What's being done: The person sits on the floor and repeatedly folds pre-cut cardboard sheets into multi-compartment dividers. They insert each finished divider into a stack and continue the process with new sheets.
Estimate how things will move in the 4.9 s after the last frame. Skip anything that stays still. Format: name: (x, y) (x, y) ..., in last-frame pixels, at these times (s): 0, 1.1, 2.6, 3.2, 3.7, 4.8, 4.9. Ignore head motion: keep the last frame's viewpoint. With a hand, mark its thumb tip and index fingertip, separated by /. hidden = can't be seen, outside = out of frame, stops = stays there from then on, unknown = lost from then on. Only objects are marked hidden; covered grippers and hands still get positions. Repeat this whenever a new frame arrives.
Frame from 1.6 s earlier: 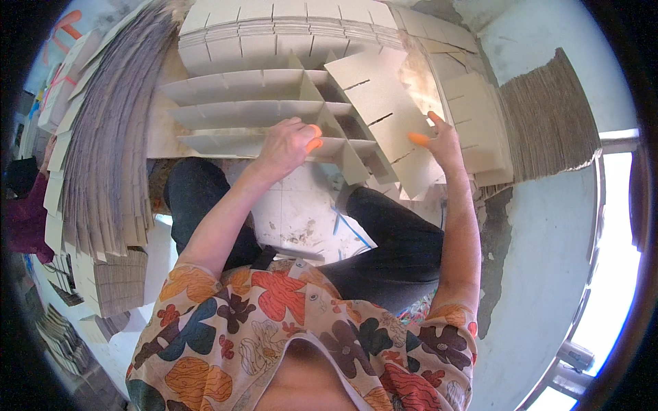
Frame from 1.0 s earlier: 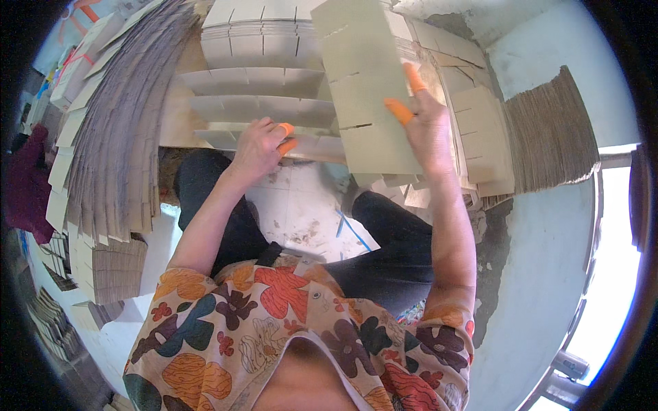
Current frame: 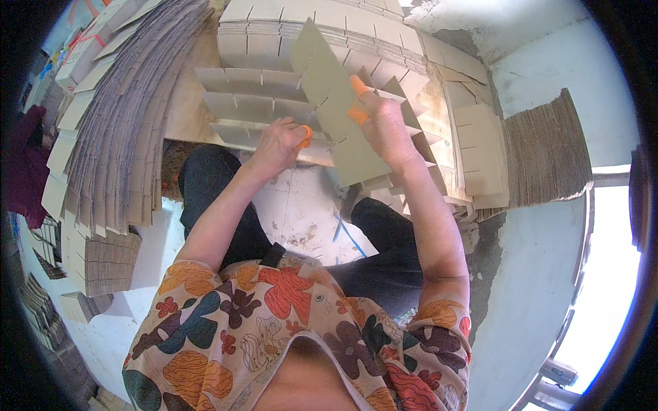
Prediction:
cardboard divider grid: (314, 118) (348, 129) (332, 125) (317, 122) (311, 121) stops
short slotted cardboard strip: (337, 108) (317, 122) stops
short slotted cardboard strip: hidden hidden (478, 100) (417, 109) (423, 104) (288, 95) (286, 102)
left hand: (306, 142)/(304, 137) (299, 143)/(299, 136) (288, 144)/(286, 127) (270, 136)/(262, 119) (266, 133)/(256, 118) (268, 137)/(265, 132) (268, 137)/(265, 132)
right hand: (354, 115)/(352, 87) (450, 131)/(454, 123) (500, 148)/(504, 144) (453, 153)/(443, 164) (460, 153)/(453, 149) (322, 134)/(328, 122) (318, 138)/(324, 130)

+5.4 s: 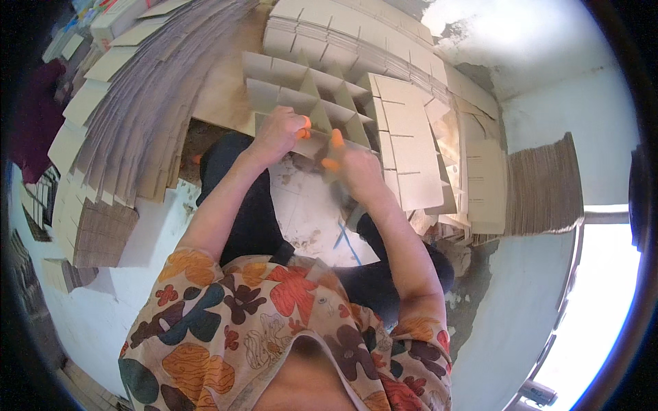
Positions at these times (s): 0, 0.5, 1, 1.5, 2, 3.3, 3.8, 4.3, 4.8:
cardboard divider grid: (344, 125) (350, 126) (351, 127) (343, 129) (342, 129) (341, 123) (352, 118) (370, 112) (378, 119)
short slotted cardboard strip: (409, 139) (413, 141) (448, 128) (320, 89) (302, 88) (285, 123) hidden hidden hidden
short slotted cardboard strip: (405, 146) (405, 146) (405, 146) (405, 146) (405, 146) (405, 146) (418, 133) (503, 148) (499, 182)
left hand: (304, 134)/(304, 129) (302, 134)/(303, 127) (302, 135)/(302, 124) (271, 126)/(270, 114) (274, 123)/(273, 117) (280, 129)/(289, 96) (306, 110)/(329, 65) (326, 97)/(350, 59) (317, 102)/(328, 91)
right hand: (333, 162)/(337, 149) (422, 163)/(441, 155) (462, 149)/(467, 146) (344, 99)/(352, 71) (322, 88)/(323, 76) (337, 115)/(356, 94) (416, 162)/(441, 146) (499, 183)/(501, 181) (495, 201)/(500, 198)

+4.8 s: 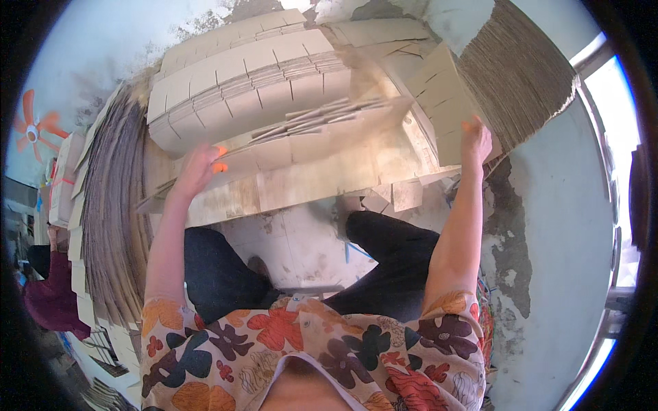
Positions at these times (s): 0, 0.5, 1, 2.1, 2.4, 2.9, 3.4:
cardboard divider grid: (283, 139) (222, 87) (101, 162) hidden hidden hidden hidden
short slotted cardboard strip: (450, 105) (439, 104) (451, 109) (465, 90) (445, 107) (466, 89) (454, 82)
left hand: (220, 168)/(221, 152) (169, 198)/(157, 179) (102, 225)/(89, 208) (181, 144)/(170, 139) (259, 88)/(247, 79) (271, 67)/(261, 55) (266, 68)/(265, 66)
right hand: (468, 125)/(473, 117) (470, 127)/(473, 120) (467, 128)/(472, 134) (480, 115)/(481, 127) (462, 119)/(465, 130) (484, 121)/(479, 127) (480, 114)/(472, 120)

